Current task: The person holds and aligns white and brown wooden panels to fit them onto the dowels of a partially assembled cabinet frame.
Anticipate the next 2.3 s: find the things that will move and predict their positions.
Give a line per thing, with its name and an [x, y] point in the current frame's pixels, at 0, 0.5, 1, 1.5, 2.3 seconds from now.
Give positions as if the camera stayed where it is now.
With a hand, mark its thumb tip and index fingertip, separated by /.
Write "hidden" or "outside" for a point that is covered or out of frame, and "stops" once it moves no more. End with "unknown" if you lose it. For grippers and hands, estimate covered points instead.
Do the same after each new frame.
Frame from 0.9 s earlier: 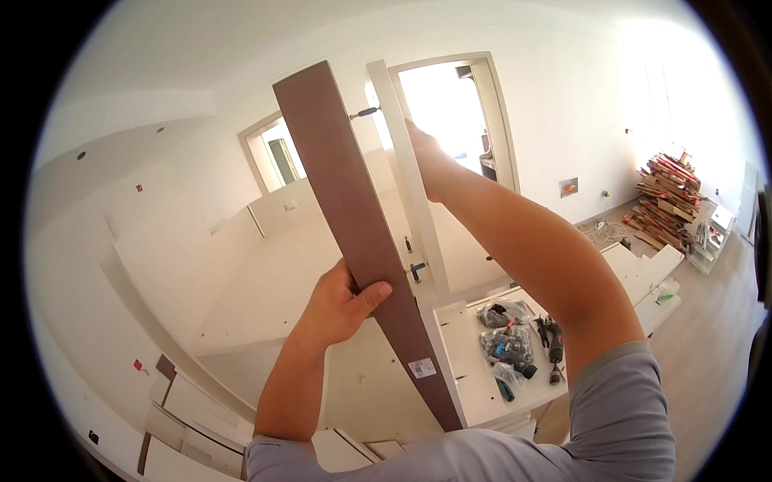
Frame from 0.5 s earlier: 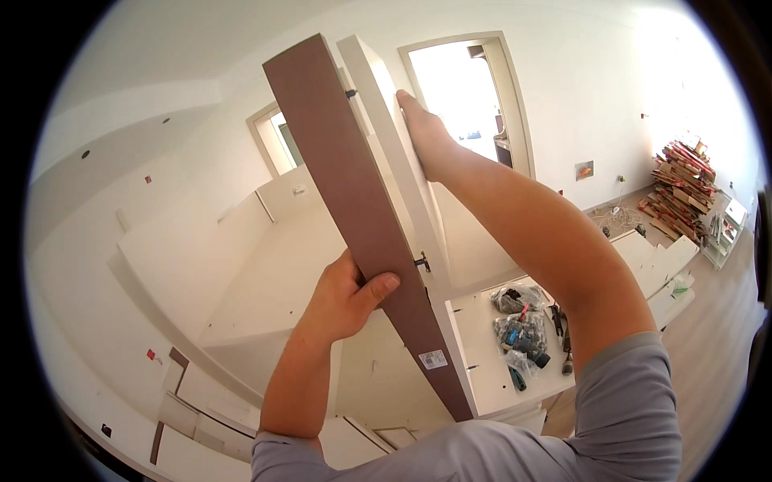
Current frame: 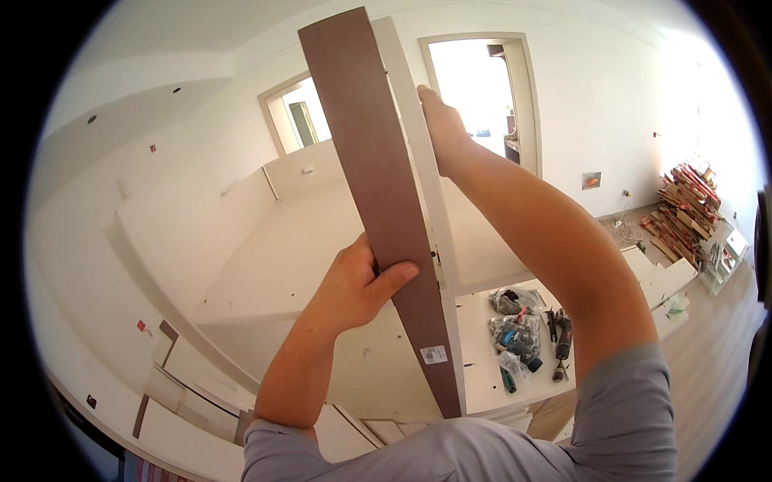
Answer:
right hand: [422, 88]/[406, 113] [415, 112]/[404, 134] [416, 108]/[402, 129] [425, 116]/[410, 136] [434, 110]/[420, 130]

